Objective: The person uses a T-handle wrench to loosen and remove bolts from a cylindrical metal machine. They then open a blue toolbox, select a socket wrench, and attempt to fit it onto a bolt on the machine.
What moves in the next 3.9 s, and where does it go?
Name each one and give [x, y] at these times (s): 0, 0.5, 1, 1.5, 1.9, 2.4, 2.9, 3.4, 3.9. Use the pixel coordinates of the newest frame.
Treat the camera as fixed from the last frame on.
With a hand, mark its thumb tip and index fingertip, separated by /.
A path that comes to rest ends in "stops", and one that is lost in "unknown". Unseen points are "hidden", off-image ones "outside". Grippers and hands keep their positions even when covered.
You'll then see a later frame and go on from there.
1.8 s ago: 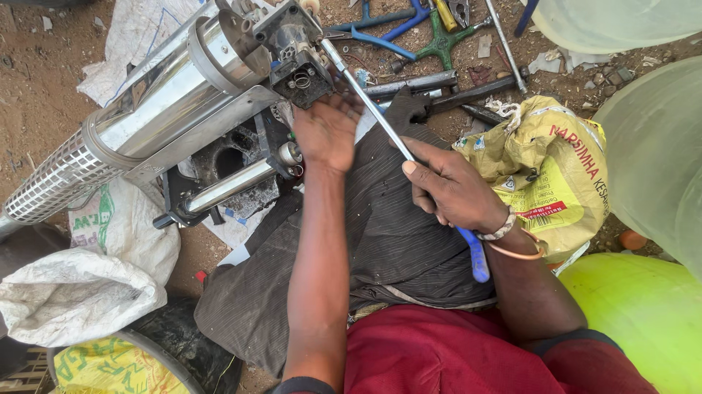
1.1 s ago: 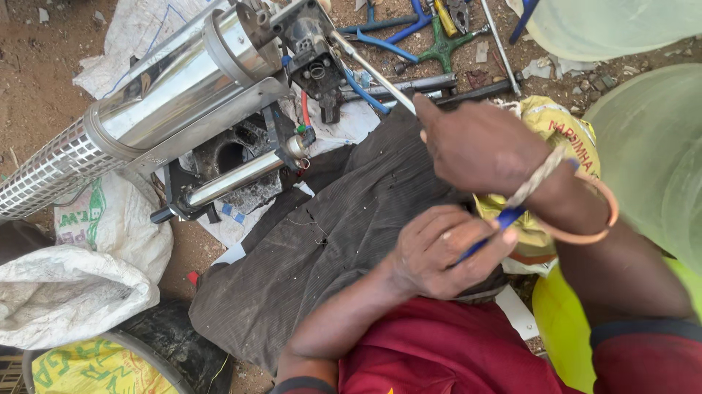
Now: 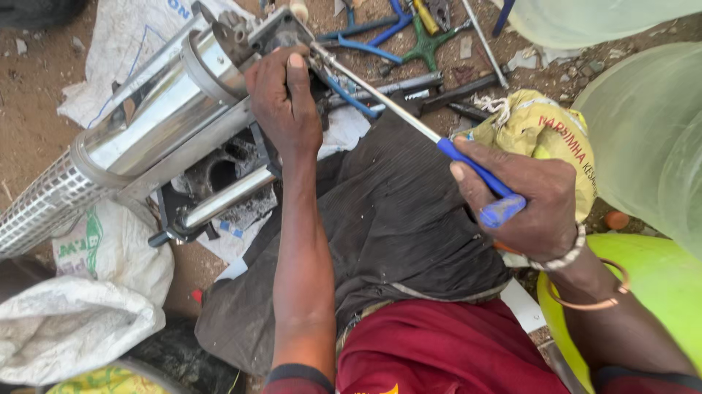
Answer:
blue T-handle wrench: [441, 142] [440, 137] [428, 137] [434, 154] [439, 147] [446, 162] [442, 134] [432, 145] [425, 130]
left hand: [297, 65]/[306, 58] [348, 88]/[340, 57] [438, 270]/[450, 272] [421, 128]/[436, 105] [436, 131]/[447, 108] [463, 157]/[457, 142] [588, 196]/[550, 178] [544, 236]/[501, 232] [515, 234]/[499, 220]
right hand: [451, 172]/[459, 141] [460, 166]/[467, 138] [452, 179]/[439, 148] [476, 204]/[604, 111] [484, 187]/[508, 135] [468, 193]/[482, 161] [465, 194]/[470, 169] [470, 189]/[466, 158] [469, 207]/[465, 167]

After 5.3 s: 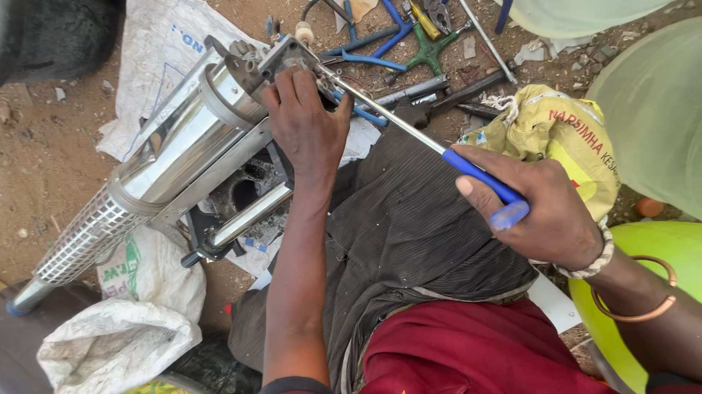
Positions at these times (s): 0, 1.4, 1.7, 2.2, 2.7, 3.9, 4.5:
cylindrical steel machine: [189, 148] [184, 144] [178, 150] [183, 154] [187, 133] [185, 141] [173, 153]
left hand: [353, 95]/[312, 81] [338, 99]/[311, 90] [357, 104]/[323, 80] [428, 148]/[428, 140] [347, 117]/[296, 61] [332, 115]/[301, 78] [334, 111]/[304, 78]
right hand: [457, 191]/[455, 150] [463, 186]/[458, 150] [458, 186]/[453, 147] [576, 196]/[519, 178] [500, 168]/[453, 150] [458, 177]/[459, 141] [454, 173]/[453, 148]

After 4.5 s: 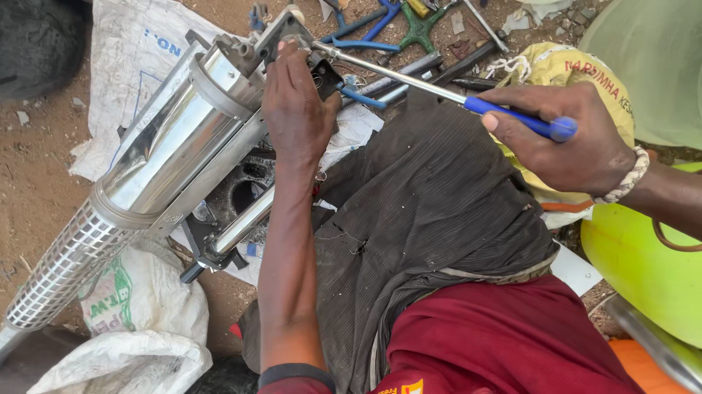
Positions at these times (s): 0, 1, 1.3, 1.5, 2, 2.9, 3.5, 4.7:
blue T-handle wrench: [466, 102] [474, 100] [473, 87] [466, 101] [465, 99] [469, 98] [458, 104] [465, 100]
cylindrical steel machine: [175, 148] [198, 165] [198, 165] [198, 165] [198, 165] [215, 117] [243, 98] [202, 108]
left hand: [337, 93]/[306, 56] [454, 105]/[471, 71] [461, 92]/[479, 66] [452, 100]/[475, 77] [442, 102]/[462, 76] [330, 97]/[305, 50] [440, 99]/[448, 68] [329, 101]/[308, 47]
right hand: [485, 124]/[478, 101] [544, 130]/[515, 93] [561, 100]/[570, 36] [563, 123]/[555, 86] [522, 133]/[488, 110] [499, 124]/[492, 89] [525, 128]/[583, 51] [489, 140]/[491, 86]

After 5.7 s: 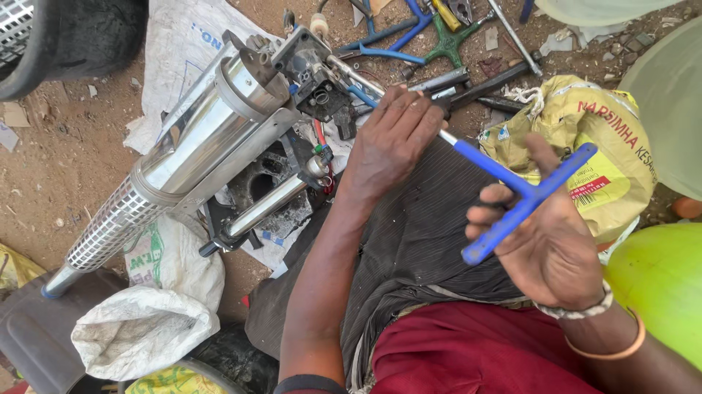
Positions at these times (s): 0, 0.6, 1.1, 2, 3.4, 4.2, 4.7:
blue T-handle wrench: [456, 142] [459, 129] [460, 142] [455, 141] [539, 81] stops
cylindrical steel machine: [208, 137] [208, 137] [208, 137] [208, 137] [208, 137] [196, 145] [194, 147]
left hand: [439, 126]/[437, 106] [437, 115]/[429, 97] [433, 116]/[427, 99] [404, 108]/[403, 84] [323, 119]/[312, 105] [360, 105]/[311, 66] [363, 107]/[318, 66]
right hand: [563, 213]/[530, 154] [526, 199]/[520, 170] [508, 192]/[524, 138] [509, 204]/[508, 183] [370, 43]/[365, 58] [336, 50]/[342, 58] [336, 52]/[342, 60]

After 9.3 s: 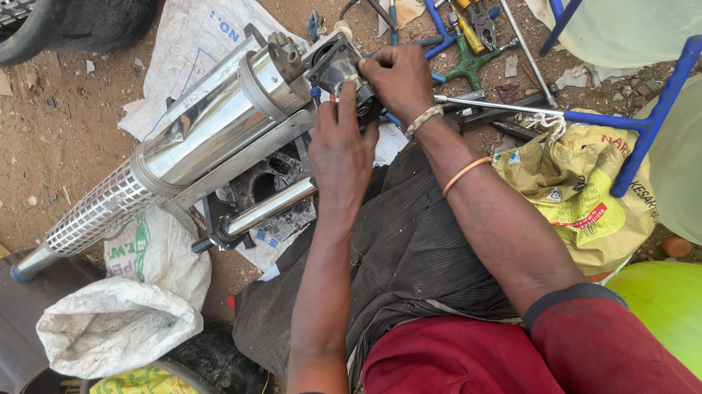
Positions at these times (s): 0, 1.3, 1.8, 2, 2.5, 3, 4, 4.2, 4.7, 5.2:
cylindrical steel machine: [214, 134] [208, 134] [207, 137] [205, 155] [186, 213] [199, 225] [199, 225] [193, 228] [193, 219] [192, 220]
left hand: [376, 127]/[347, 80] [352, 108]/[371, 87] [372, 130]/[348, 99] [360, 105]/[351, 75] [323, 236]/[305, 219] [363, 247]/[353, 239] [348, 241]/[279, 245] [353, 239]/[286, 241] [353, 237]/[289, 236] [354, 235]/[291, 230]
right hand: [364, 62]/[368, 72] [314, 132]/[344, 74] [378, 68]/[366, 79] [371, 73]/[358, 90] [305, 143]/[304, 124] [335, 157]/[338, 153] [360, 193]/[339, 199] [359, 193]/[338, 203] [363, 181]/[342, 191] [365, 187]/[343, 195]

